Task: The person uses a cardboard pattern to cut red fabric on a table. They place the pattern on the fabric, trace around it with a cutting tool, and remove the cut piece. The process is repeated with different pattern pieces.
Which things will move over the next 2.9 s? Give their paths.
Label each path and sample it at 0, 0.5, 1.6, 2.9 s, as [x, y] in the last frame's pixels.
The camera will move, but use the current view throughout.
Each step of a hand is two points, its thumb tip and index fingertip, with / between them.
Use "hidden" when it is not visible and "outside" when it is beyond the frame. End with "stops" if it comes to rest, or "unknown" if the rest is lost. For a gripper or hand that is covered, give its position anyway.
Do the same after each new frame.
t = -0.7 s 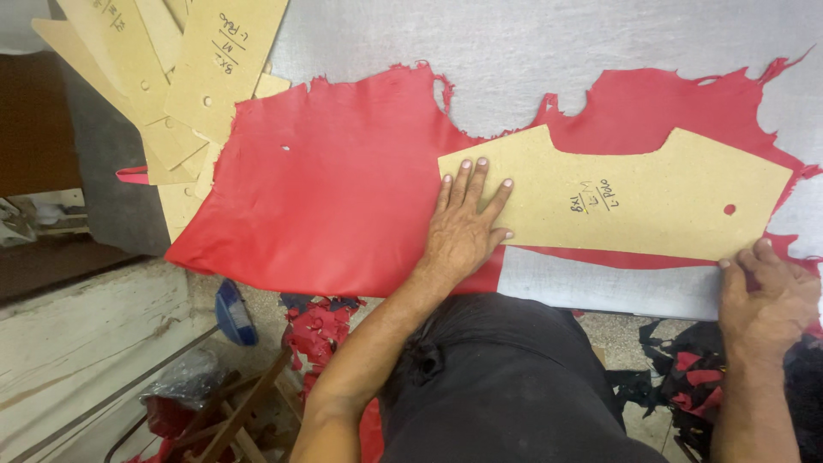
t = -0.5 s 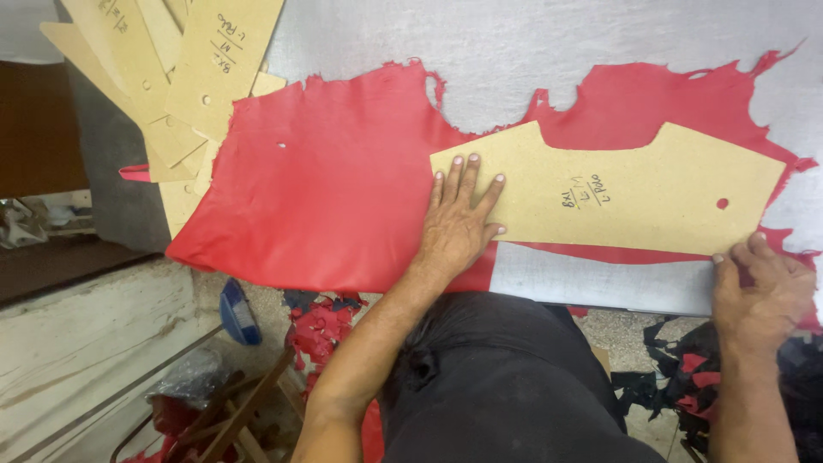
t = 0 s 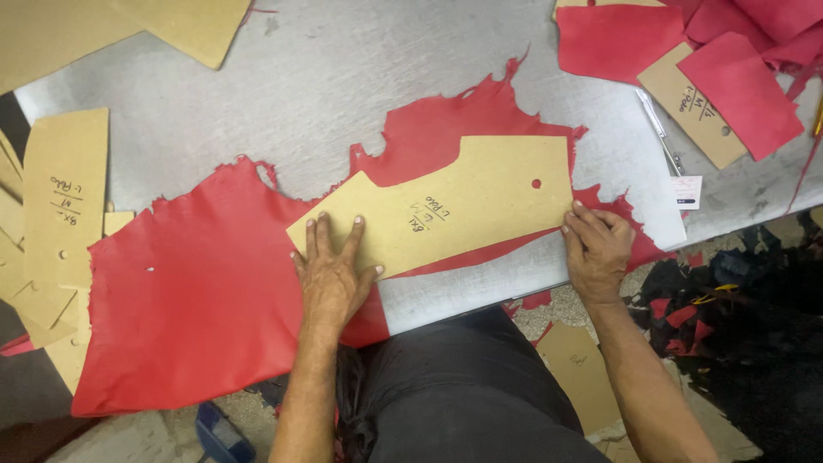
thin metal cutting knife: [652, 116] [652, 116] hidden [421, 131]
left hand: [381, 271]/[358, 218] [376, 274]/[344, 223] [406, 257]/[369, 204] [422, 263]/[380, 203]
right hand: [566, 227]/[569, 214] [556, 229]/[558, 219] [547, 141]/[542, 126] [434, 141]/[403, 150]

